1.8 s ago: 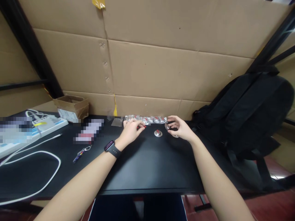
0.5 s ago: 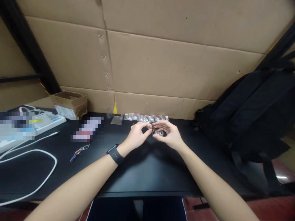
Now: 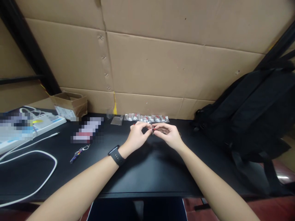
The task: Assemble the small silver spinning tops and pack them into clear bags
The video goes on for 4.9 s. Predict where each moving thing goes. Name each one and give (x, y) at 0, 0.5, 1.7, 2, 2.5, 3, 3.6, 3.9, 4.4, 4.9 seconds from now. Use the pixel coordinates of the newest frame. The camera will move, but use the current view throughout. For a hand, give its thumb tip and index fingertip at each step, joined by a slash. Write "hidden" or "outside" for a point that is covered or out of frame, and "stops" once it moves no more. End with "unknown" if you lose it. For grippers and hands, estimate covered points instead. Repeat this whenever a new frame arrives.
silver spinning top: hidden hidden (158, 133) (158, 133) (160, 125) (160, 129) (158, 125) (154, 128) stops
silver spinning top disc: (153, 129) (154, 132) (149, 138) (149, 139) (147, 133) (149, 127) (150, 126) (152, 128) stops
red plastic stem: (152, 129) (154, 132) (149, 136) (148, 137) (147, 130) (147, 125) (148, 125) (150, 127) stops
left hand: (151, 130)/(152, 130) (152, 132)/(153, 132) (149, 135)/(150, 137) (148, 136)/(147, 139) (147, 130)/(147, 131) (147, 125)/(147, 126) (149, 125)/(149, 125) (151, 127)/(150, 127) (152, 129)/(152, 129) (152, 130)/(152, 130)
right hand: (155, 133)/(155, 130) (156, 133)/(153, 134) (159, 132)/(157, 128) (160, 131)/(159, 132) (162, 125)/(161, 126) (163, 128)/(162, 129) (160, 125)/(160, 125) (156, 128)/(156, 128) (155, 130)/(155, 131) (154, 134)/(153, 125)

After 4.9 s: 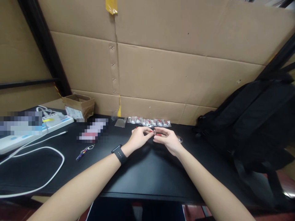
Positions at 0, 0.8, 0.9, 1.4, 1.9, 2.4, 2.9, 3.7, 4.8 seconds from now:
silver spinning top: (155, 133) (169, 127) (171, 125) (168, 138) (167, 140) (164, 142) (160, 142) hidden (155, 136)
silver spinning top disc: (154, 133) (168, 127) (170, 125) (167, 138) (166, 141) (163, 143) (159, 142) hidden (154, 136)
red plastic stem: (153, 133) (167, 126) (168, 124) hidden hidden hidden hidden hidden hidden
small clear plastic bag: (121, 123) (139, 118) (152, 131) (157, 135) (157, 137) (156, 137) (154, 137) (154, 137) (155, 140)
left hand: (154, 134)/(154, 134) (140, 124)/(142, 124) (148, 134)/(152, 136) (153, 151)/(160, 144) (158, 159)/(164, 147) (158, 160)/(164, 148) (157, 160)/(163, 148) (156, 161)/(163, 149) (151, 141)/(150, 139)
right hand: (156, 137)/(155, 129) (168, 128)/(170, 121) (170, 127)/(172, 121) (168, 141)/(167, 138) (167, 146)/(165, 143) (167, 147)/(163, 143) (164, 145)/(163, 143) (161, 139)/(162, 135) (159, 140)/(158, 138)

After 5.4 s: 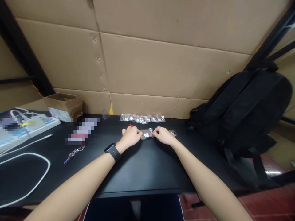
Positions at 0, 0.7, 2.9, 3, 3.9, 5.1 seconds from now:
silver spinning top: (148, 133) (147, 133) (163, 121) (163, 121) (163, 121) hidden
silver spinning top disc: (147, 134) (146, 134) (162, 121) (162, 121) (162, 121) hidden
small clear plastic bag: (147, 134) (147, 134) (164, 120) stops
silver spinning top disc: (172, 133) (172, 133) (172, 133) (172, 133) (172, 132) (151, 128)
red plastic stem: (132, 126) (132, 126) (132, 126) (132, 126) (133, 126) (140, 130)
left hand: (141, 132)/(140, 139) (140, 137)/(146, 134) unknown
right hand: (154, 133)/(154, 137) (154, 136)/(148, 132) (171, 121)/(171, 120) (173, 124)/(173, 122) (172, 136)/(170, 130) (153, 133)/(152, 123)

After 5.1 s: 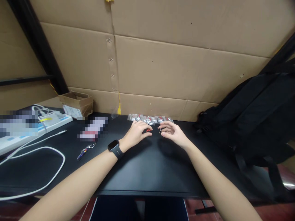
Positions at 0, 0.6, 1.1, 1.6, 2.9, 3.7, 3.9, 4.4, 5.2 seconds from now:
silver spinning top disc: (160, 130) (156, 131) (157, 130) (156, 129) (153, 130) (155, 132) (156, 133) (155, 130) (157, 134)
red plastic stem: (149, 130) (150, 130) (151, 129) (153, 129) (151, 130) (152, 130) (153, 130) (155, 130) (156, 131)
left hand: (152, 132)/(151, 131) (155, 130)/(156, 130) (156, 130)/(157, 131) (155, 130)/(155, 129) (156, 132)/(156, 131) (155, 131)/(155, 133) (155, 131)/(155, 133) (154, 130)/(153, 128) (156, 134)/(157, 133)
right hand: (162, 134)/(161, 124) (157, 135)/(156, 126) (158, 132)/(158, 125) (157, 133)/(159, 124) (154, 137)/(155, 127) (158, 127)/(157, 126) (157, 132)/(159, 131) (158, 131)/(157, 132) (158, 133)/(157, 134)

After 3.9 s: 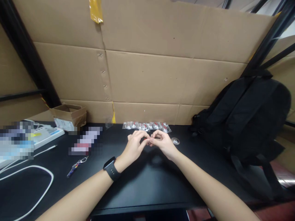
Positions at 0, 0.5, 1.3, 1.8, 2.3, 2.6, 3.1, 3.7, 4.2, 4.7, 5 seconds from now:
silver spinning top disc: (175, 141) (175, 141) (175, 141) (175, 141) hidden hidden hidden (175, 141) (176, 141) (165, 133) (150, 135)
red plastic stem: (147, 138) (149, 138) (150, 139) (151, 141) (155, 139) (155, 140) (153, 140) (153, 140) (153, 140) (153, 140) hidden
red plastic stem: (135, 134) (135, 134) (135, 134) (135, 134) (135, 134) (136, 134) (137, 135) (139, 136) (140, 137) (143, 137) (146, 137)
left hand: (149, 140)/(150, 141) (148, 138)/(147, 136) (151, 142)/(152, 141) (150, 144)/(151, 142) (131, 133)/(134, 129) (133, 136)/(138, 133) (134, 134)/(133, 136) (140, 137)/(140, 136) (141, 138)/(142, 139) (144, 138)/(145, 138) (147, 137)/(148, 139)
right hand: (150, 140)/(153, 138) (151, 139)/(151, 140) (153, 141)/(152, 142) (154, 138)/(152, 139) (157, 138)/(155, 139) (157, 138)/(156, 139) (166, 138)/(164, 134) (176, 144)/(172, 138) (176, 144)/(172, 139) (165, 138)/(164, 131) (152, 141)/(152, 130)

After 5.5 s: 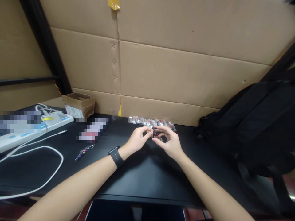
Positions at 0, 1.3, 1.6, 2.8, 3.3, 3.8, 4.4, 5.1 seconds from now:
silver spinning top disc: (158, 139) (158, 139) (158, 139) (157, 139) (157, 132) (165, 131) (161, 130) (154, 133)
silver spinning top disc: (153, 132) (153, 132) (154, 133) (148, 139) (150, 136) (149, 132) (152, 129) (153, 133)
red plastic stem: hidden hidden hidden (159, 136) (160, 131) (167, 130) (163, 130) (156, 133)
left hand: (154, 132)/(155, 134) (154, 133)/(154, 135) (153, 132)/(154, 133) (148, 136)/(148, 138) (150, 133)/(150, 134) (148, 129)/(149, 131) (150, 129)/(150, 129) (154, 133)/(152, 133)
right hand: (154, 139)/(156, 128) (157, 136)/(154, 135) (157, 135)/(155, 135) (159, 137)/(158, 138) (161, 131)/(160, 132) (167, 130)/(166, 130) (163, 131)/(162, 131) (155, 137)/(155, 135)

